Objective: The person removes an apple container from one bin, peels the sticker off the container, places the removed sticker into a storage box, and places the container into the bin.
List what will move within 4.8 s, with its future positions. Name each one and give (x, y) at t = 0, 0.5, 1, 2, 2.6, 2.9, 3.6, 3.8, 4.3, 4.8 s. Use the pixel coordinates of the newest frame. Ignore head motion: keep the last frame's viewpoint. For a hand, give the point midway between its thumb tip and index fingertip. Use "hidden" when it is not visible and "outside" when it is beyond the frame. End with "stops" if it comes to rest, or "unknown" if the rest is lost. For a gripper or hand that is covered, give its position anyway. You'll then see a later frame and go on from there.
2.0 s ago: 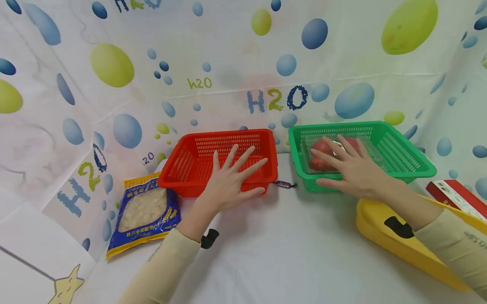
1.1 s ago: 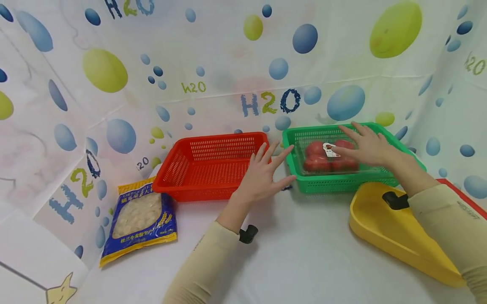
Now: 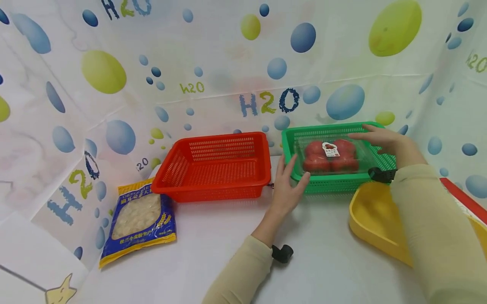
clear plastic container of red fruit: (331, 156) (331, 156) (331, 155) (333, 150) (337, 137) (336, 129) (297, 142) (283, 151) (267, 173) (266, 199)
white sticker with red fruit picture: (330, 149) (330, 149) (330, 149) (326, 145) (333, 126) (331, 117) (295, 130) (282, 139) (264, 165) (264, 190)
left hand: (297, 163) (295, 167) (295, 168) (295, 168) (293, 166) (289, 163) (234, 151) (221, 156) (211, 172) (210, 191)
right hand: (351, 130) (352, 142) (354, 149) (352, 138) (360, 125) (360, 117) (328, 127) (318, 135) (303, 157) (305, 175)

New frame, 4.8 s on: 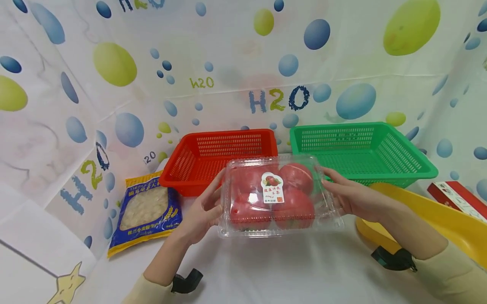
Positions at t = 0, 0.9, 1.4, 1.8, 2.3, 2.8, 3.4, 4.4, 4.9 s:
clear plastic container of red fruit: (275, 196) (281, 218) stops
white sticker with red fruit picture: (272, 187) (277, 210) (277, 214) (277, 212) (277, 213) (277, 213) (277, 212) (314, 188) (370, 198)
left hand: (218, 186) (232, 208) (233, 210) (232, 210) (236, 205) (244, 206) stops
right hand: (314, 174) (314, 200) (311, 205) (314, 205) (308, 186) (275, 197) (267, 205) (309, 182) (365, 192)

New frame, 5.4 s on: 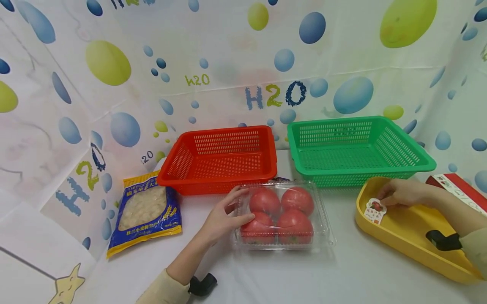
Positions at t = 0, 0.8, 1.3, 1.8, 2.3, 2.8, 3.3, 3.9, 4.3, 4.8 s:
clear plastic container of red fruit: (279, 215) (279, 215) (279, 215) (279, 216) (280, 215) (282, 214) (281, 208) (269, 172) (260, 154) (239, 138)
white sticker with red fruit picture: (370, 199) (372, 211) stops
left hand: (245, 202) (234, 199) (230, 206) (232, 210) (232, 208) (231, 205) (226, 199) (213, 171) (192, 170) (168, 189)

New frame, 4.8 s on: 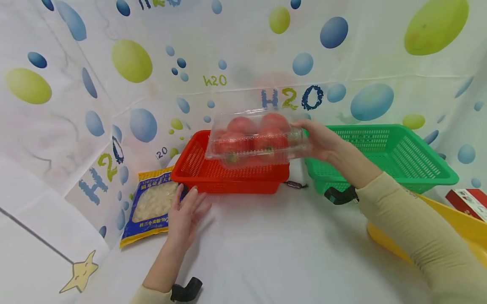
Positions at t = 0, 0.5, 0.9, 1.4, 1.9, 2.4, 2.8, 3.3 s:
clear plastic container of red fruit: (254, 139) (238, 128) (229, 130) (225, 149) (227, 154) stops
right hand: (282, 122) (261, 112) (251, 117) (239, 134) (243, 146) (244, 150) (248, 145) (260, 129)

